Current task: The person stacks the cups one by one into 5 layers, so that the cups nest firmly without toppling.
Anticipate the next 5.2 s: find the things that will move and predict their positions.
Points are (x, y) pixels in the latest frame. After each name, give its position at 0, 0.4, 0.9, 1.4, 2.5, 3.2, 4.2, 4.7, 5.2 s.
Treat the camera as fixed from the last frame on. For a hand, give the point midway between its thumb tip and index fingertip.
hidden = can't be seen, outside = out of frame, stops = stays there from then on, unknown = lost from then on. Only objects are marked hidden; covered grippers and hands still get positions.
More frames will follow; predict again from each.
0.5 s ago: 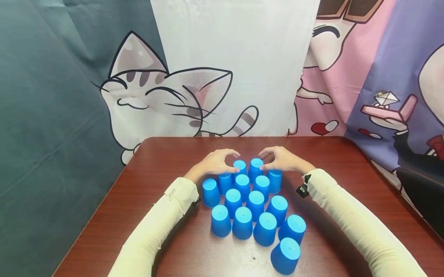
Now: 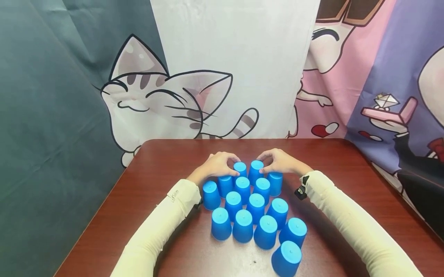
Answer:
blue plastic cup: (240, 169) (236, 166) (227, 152) (223, 146) stops
blue plastic cup: (256, 169) (256, 170) (256, 169) (257, 168) (262, 161) (257, 152) (252, 148) (246, 147) (240, 145)
blue plastic cup: (275, 183) (275, 183) (275, 183) (275, 183) (275, 183) (275, 183) (270, 177) (264, 172) (257, 169)
left hand: (239, 167) (235, 159) (226, 145) (222, 138) (216, 139) (217, 152) (227, 177) stops
right hand: (258, 166) (258, 166) (257, 166) (259, 163) (264, 155) (260, 144) (253, 140) (246, 140) (241, 139)

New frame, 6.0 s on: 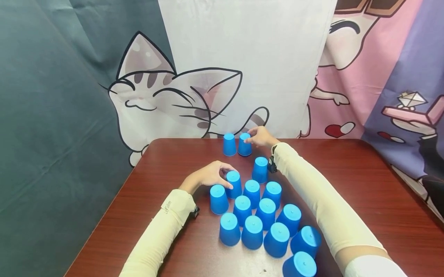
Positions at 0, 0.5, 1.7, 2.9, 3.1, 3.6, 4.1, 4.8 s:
blue plastic cup: (260, 169) (261, 169) (261, 169) (262, 153) (262, 149) (262, 145) stops
blue plastic cup: (234, 184) (234, 183) (235, 183) (236, 179) (235, 178) (236, 177) (225, 165) (214, 148)
left hand: (235, 181) (235, 181) (236, 180) (235, 176) (236, 177) (234, 178) (224, 164) (210, 147)
right hand: (246, 137) (247, 137) (267, 160) (263, 148) (265, 144) stops

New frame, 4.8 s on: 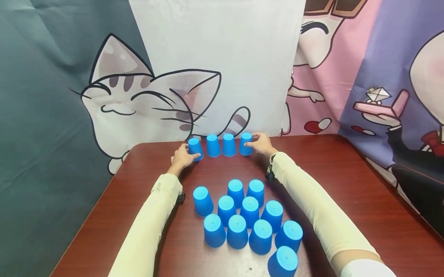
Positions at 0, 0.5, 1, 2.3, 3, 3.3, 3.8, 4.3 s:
blue plastic cup: (203, 201) (203, 201) (203, 201) (203, 201) (203, 201) (203, 201) (203, 201) (208, 190)
left hand: (192, 149) (194, 148) (196, 147) (195, 152) (203, 164) (208, 177) (204, 201) (209, 187)
right hand: (248, 140) (247, 141) (247, 142) (252, 146) (256, 157) (257, 166) (257, 179) (256, 189)

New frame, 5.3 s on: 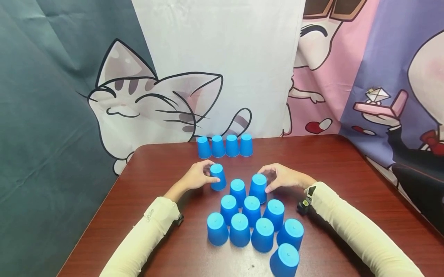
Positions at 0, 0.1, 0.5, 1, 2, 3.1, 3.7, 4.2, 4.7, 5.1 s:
blue plastic cup: (218, 177) (219, 176) (219, 175) (219, 175) (219, 175) (219, 175) (219, 173) (218, 168) (213, 153) (210, 143)
blue plastic cup: (258, 188) (258, 184) (259, 167) (259, 154) (261, 145) stops
left hand: (218, 173) (218, 172) (218, 172) (218, 173) (218, 173) (218, 172) (218, 170) (216, 164) (209, 150) (207, 139)
right hand: (260, 185) (260, 181) (262, 163) (262, 150) (264, 142) (269, 147) (266, 160) (262, 168) (260, 173) (264, 180)

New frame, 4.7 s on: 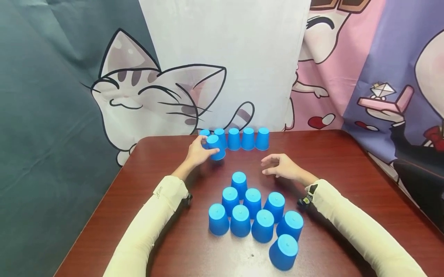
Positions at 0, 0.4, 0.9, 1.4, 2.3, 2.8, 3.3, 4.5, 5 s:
blue plastic cup: (215, 147) (212, 137) (211, 129) (211, 125) stops
blue plastic cup: (275, 205) (275, 205) (275, 205) (275, 205) (275, 205) (275, 205) (275, 206) (276, 205) (272, 194)
left hand: (211, 143) (210, 132) (208, 125) (208, 120) (207, 120) (207, 122) (206, 124) (199, 140) (205, 144)
right hand: (262, 168) (265, 174) (274, 182) (276, 190) (277, 194) (279, 199) (277, 205) (276, 206) (274, 192)

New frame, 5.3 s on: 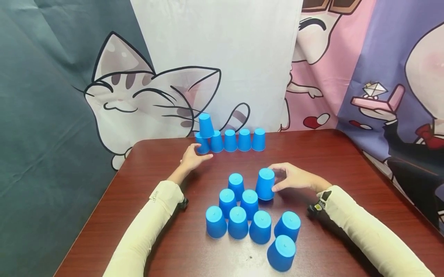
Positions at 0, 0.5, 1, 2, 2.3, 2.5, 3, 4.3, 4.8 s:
blue plastic cup: (265, 184) (256, 159) (243, 144) (227, 129) (227, 127) (226, 125) (222, 125) stops
left hand: (204, 149) (208, 152) (217, 155) (237, 180) stops
right hand: (267, 181) (259, 157) (246, 142) (230, 128) (228, 125) (227, 123) (224, 123) (234, 136) (247, 157)

